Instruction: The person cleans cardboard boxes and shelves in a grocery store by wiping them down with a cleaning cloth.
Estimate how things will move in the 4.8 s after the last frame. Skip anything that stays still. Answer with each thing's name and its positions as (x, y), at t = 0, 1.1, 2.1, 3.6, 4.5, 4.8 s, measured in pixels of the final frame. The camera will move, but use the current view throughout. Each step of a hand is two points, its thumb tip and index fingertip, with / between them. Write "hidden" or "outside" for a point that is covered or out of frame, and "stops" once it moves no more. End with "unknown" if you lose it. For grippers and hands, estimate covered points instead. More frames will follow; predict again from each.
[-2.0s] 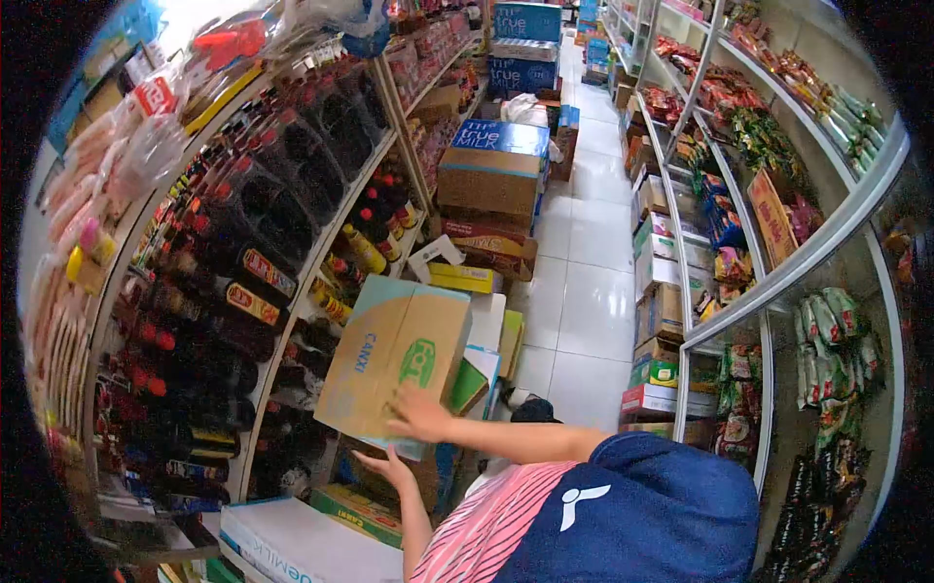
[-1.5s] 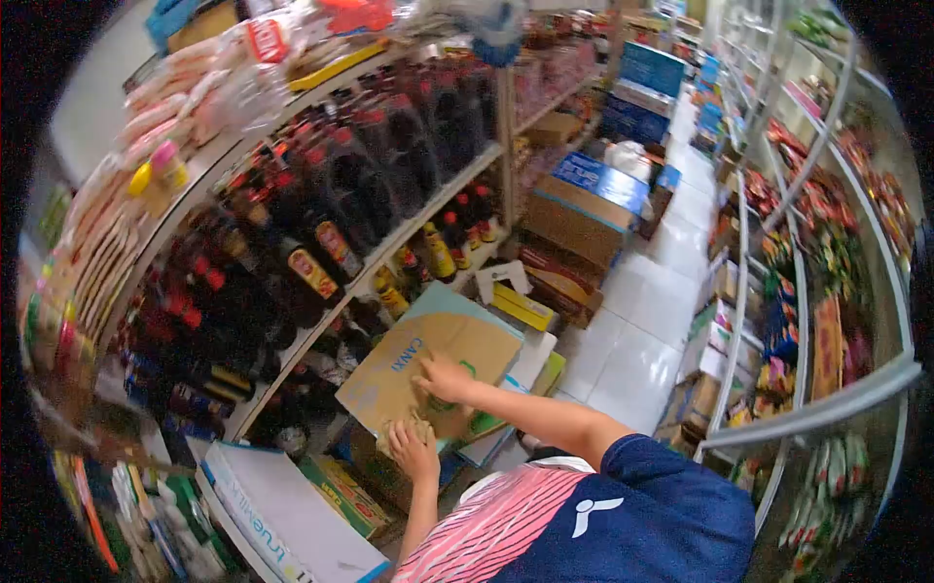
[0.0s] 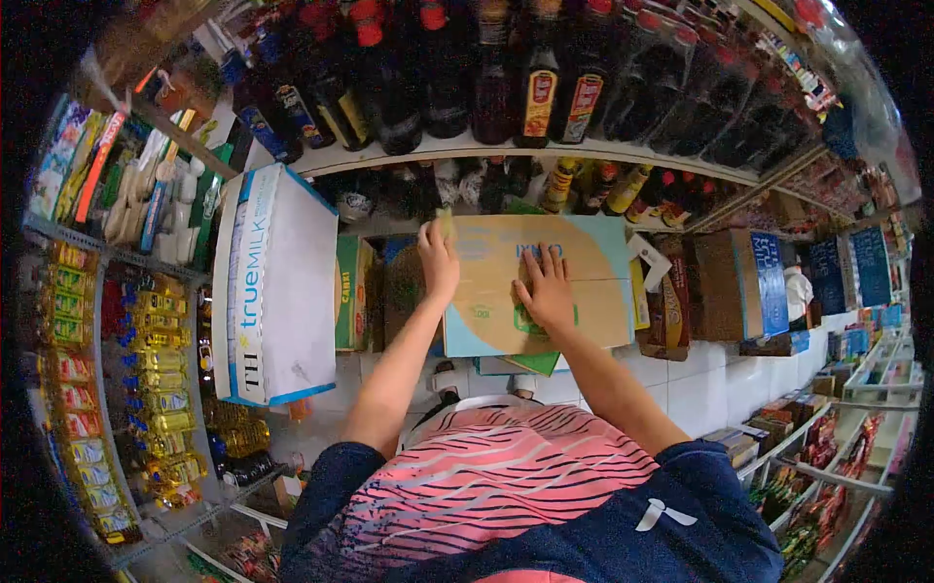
crumpled yellow-green cleaning cloth: (444, 226) (536, 216) (458, 224) (448, 208) hidden hidden
left hand: (450, 235)/(436, 219) (548, 236)/(550, 210) (486, 260)/(470, 227) (479, 259)/(465, 231) (485, 257)/(467, 228) (479, 267)/(464, 236)
right hand: (519, 282)/(531, 251) (601, 305)/(624, 287) (461, 208)/(464, 207) (456, 215)/(451, 214) (508, 198)/(520, 207) (428, 220)/(439, 219)

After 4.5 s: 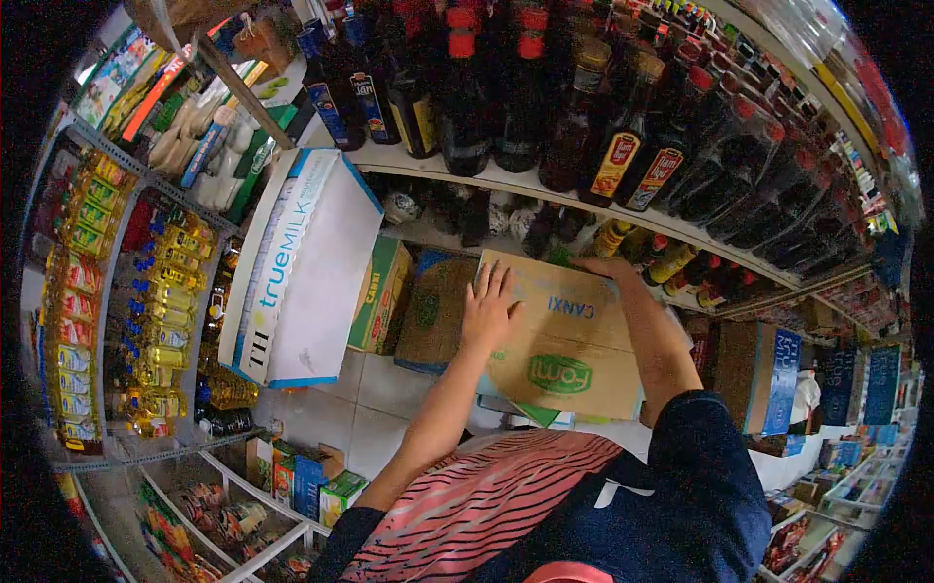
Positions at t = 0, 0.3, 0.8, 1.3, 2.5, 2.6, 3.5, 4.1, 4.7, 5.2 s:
crumpled yellow-green cleaning cloth: hidden hidden hidden hidden (454, 378) (399, 371) (283, 198) (254, 280) (247, 299) (298, 160)
left hand: (520, 302)/(510, 268) (511, 309)/(505, 275) (521, 302)/(514, 269) (521, 304)/(512, 273) (308, 430)/(294, 419) (261, 422)/(246, 411) (234, 365)/(234, 344) stops
right hand: (558, 248)/(566, 258) (474, 250)/(484, 250) (654, 312)/(660, 304) (632, 407)/(633, 396) (462, 391)/(444, 375) (410, 387)/(389, 368) (285, 208)/(281, 191) (264, 309)/(257, 297) (256, 324)/(244, 300) (296, 163)/(301, 151)

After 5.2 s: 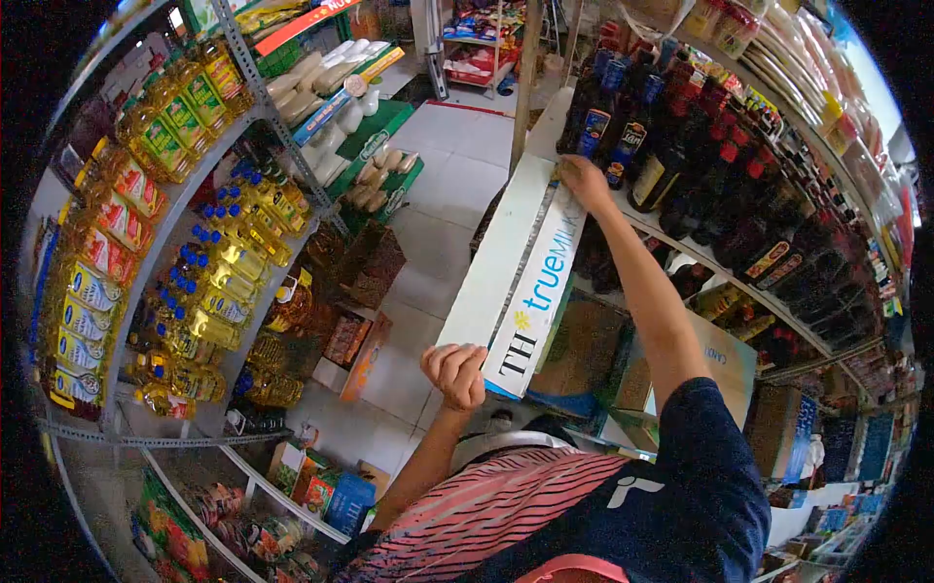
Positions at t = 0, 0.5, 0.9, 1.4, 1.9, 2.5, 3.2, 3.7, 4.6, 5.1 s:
crumpled yellow-green cleaning cloth: (562, 171) (511, 326) (570, 190) (532, 329) (538, 347) (563, 282) (514, 336) (460, 322) (473, 316) (481, 293)
left hand: (479, 371)/(482, 350) (477, 370)/(480, 350) (480, 371)/(483, 351) (481, 370)/(483, 348) (485, 370)/(481, 350) (481, 369)/(476, 348) (505, 378)/(498, 327) (440, 339)/(438, 309) (479, 324)/(477, 306) (487, 285)/(491, 276)
right hand: (563, 174)/(564, 163) (513, 364)/(500, 333) (572, 189)/(576, 178) (534, 358)/(536, 331) (532, 359)/(542, 339) (558, 279)/(559, 273) (517, 349)/(540, 314) (457, 329)/(469, 306) (457, 322)/(465, 302) (456, 322)/(468, 302)

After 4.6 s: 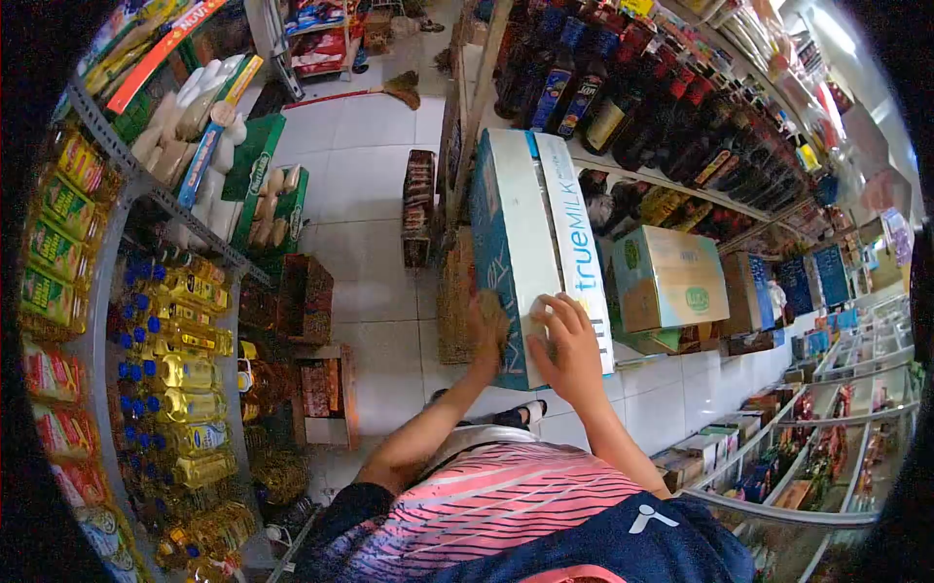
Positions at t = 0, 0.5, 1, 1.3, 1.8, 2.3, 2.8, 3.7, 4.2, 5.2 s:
crumpled yellow-green cleaning cloth: (483, 313) (476, 287) hidden hidden hidden hidden hidden (760, 407) (788, 377) (817, 361)
left hand: (496, 319)/(479, 302) (482, 277)/(476, 266) (485, 195)/(480, 186) (483, 220)/(479, 213) (498, 304)/(495, 295) (525, 385)/(522, 376) (525, 411)/(521, 403) (762, 396)/(758, 398) (790, 369)/(786, 372) (819, 357)/(816, 364)
right hand: (539, 339)/(542, 317) (537, 340)/(542, 315) (541, 340)/(552, 312) (540, 340)/(551, 309) (565, 338)/(570, 306) (858, 420)/(879, 407) (834, 466)/(837, 456) (765, 410)/(768, 404) (790, 378)/(792, 378) (818, 361)/(820, 362)

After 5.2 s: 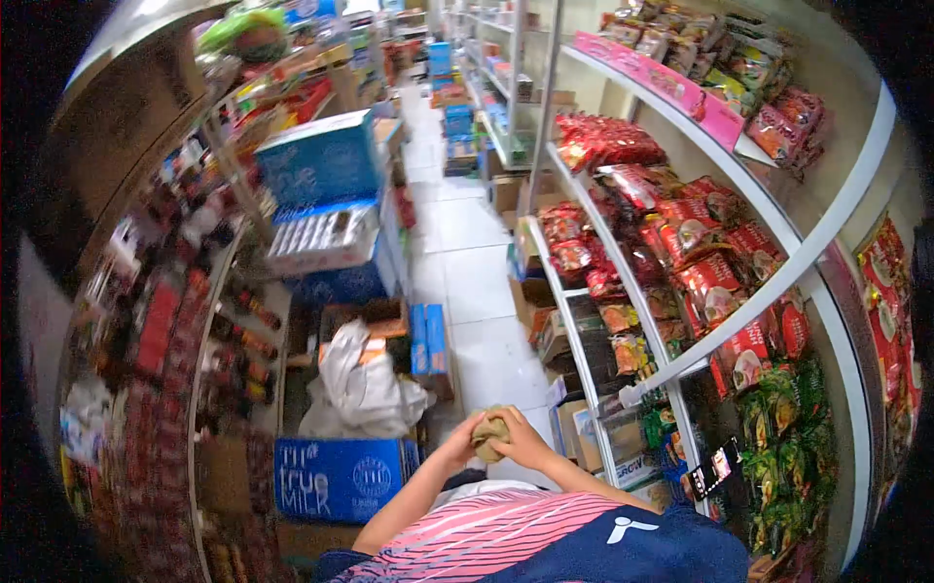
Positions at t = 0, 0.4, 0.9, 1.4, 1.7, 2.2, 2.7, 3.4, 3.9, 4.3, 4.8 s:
crumpled yellow-green cleaning cloth: (490, 437) (528, 315) (586, 213) (598, 196) (615, 235) (616, 222) (648, 277) (645, 275) (634, 265) (643, 288) (591, 211)
left hand: (481, 413)/(498, 416) (524, 297)/(533, 302) (585, 213)/(583, 209) (597, 197)/(600, 184) (611, 241)/(625, 229) (614, 235)/(628, 224) (661, 266)/(661, 280) (642, 253)/(652, 253) (642, 253)/(651, 253) (619, 251)/(635, 241) (599, 204)/(603, 200)
right hand: (492, 443)/(496, 424) (613, 355)/(618, 344) (728, 418)/(733, 423) (710, 463)/(713, 475) (665, 427)/(681, 443) (674, 410)/(689, 421) (625, 266)/(642, 270) (635, 273)/(644, 273) (631, 269)/(644, 265) (641, 287)/(654, 290) (582, 240)/(584, 237)

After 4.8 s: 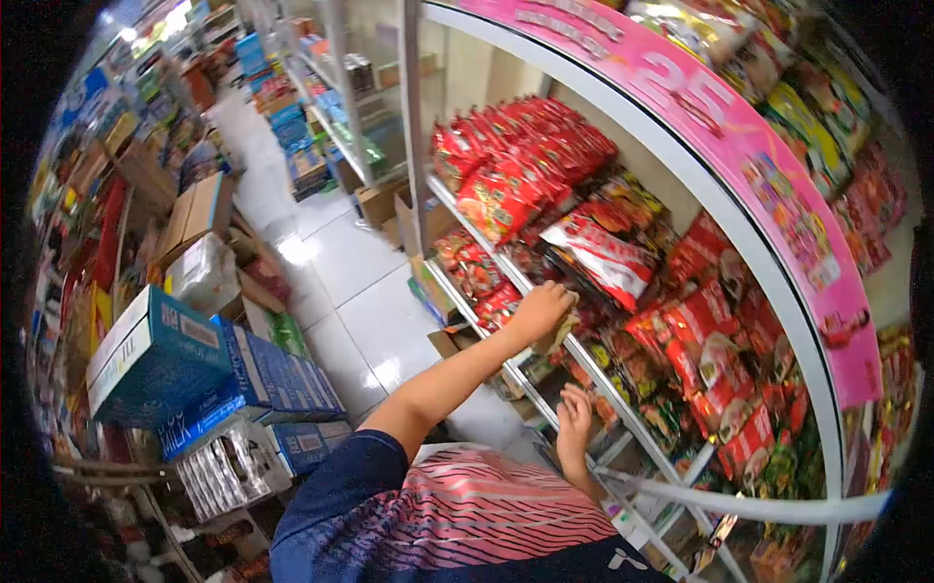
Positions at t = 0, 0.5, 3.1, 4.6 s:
crumpled yellow-green cleaning cloth: (555, 329) (376, 284) hidden outside
left hand: (564, 314)/(568, 302) (355, 284)/(363, 279) unknown
right hand: (562, 402)/(563, 392) (386, 275)/(372, 280) unknown

